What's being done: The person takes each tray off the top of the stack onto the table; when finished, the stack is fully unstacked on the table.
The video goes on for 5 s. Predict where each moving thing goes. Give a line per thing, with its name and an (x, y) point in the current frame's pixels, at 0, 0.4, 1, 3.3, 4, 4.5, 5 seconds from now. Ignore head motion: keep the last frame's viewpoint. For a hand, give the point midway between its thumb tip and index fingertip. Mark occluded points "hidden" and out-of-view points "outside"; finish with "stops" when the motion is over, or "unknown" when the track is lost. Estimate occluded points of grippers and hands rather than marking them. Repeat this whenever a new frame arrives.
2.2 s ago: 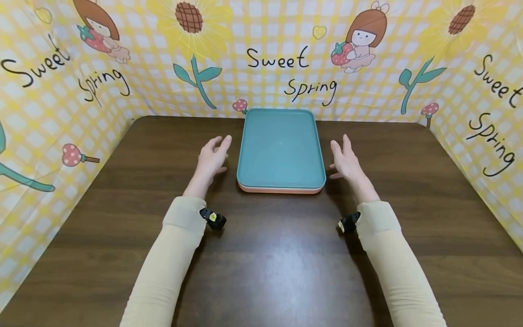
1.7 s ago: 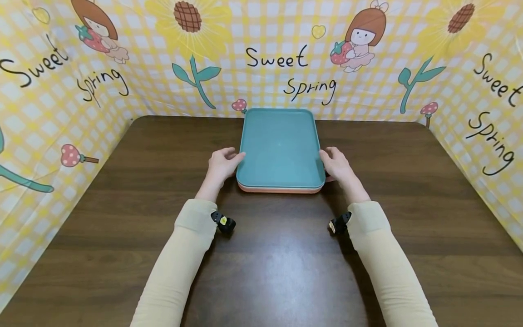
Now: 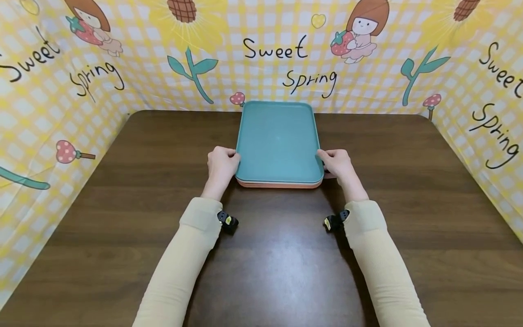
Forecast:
teal tray: (279, 142) (278, 141) (270, 140) hidden (164, 146) stops

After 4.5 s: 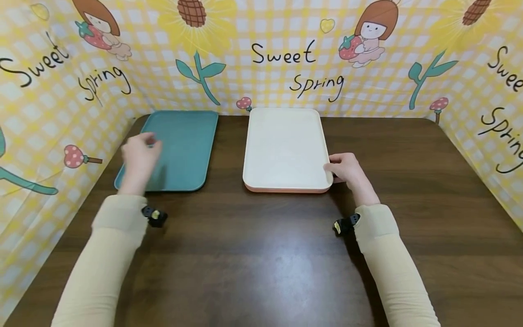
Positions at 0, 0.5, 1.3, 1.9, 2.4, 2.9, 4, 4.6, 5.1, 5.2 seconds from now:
white tray: (287, 148) (285, 147) (284, 147) (263, 148) (249, 147) (245, 146) (246, 146) (249, 145) stops
orange tray: hidden hidden (285, 189) (263, 189) (249, 189) (247, 148) stops
orange tray: hidden hidden (285, 192) (263, 192) (249, 191) (245, 191) (245, 191) hidden hidden hidden
left hand: (151, 138) (234, 154) (235, 163) (213, 165) (198, 165) stops
right hand: (315, 163) (317, 160) (313, 164) (291, 163) (277, 162) (273, 163) (276, 166) (281, 161) (281, 154) (281, 153)

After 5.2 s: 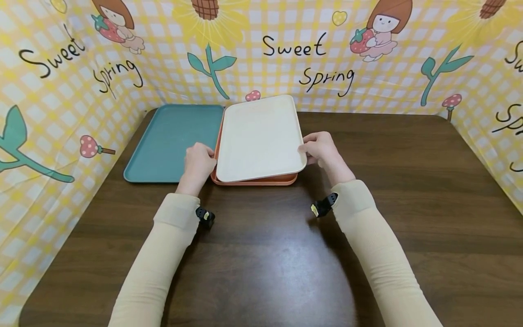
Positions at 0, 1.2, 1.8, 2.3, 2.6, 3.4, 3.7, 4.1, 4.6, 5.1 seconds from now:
white tray: (261, 138) hidden (344, 141) (337, 141) stops

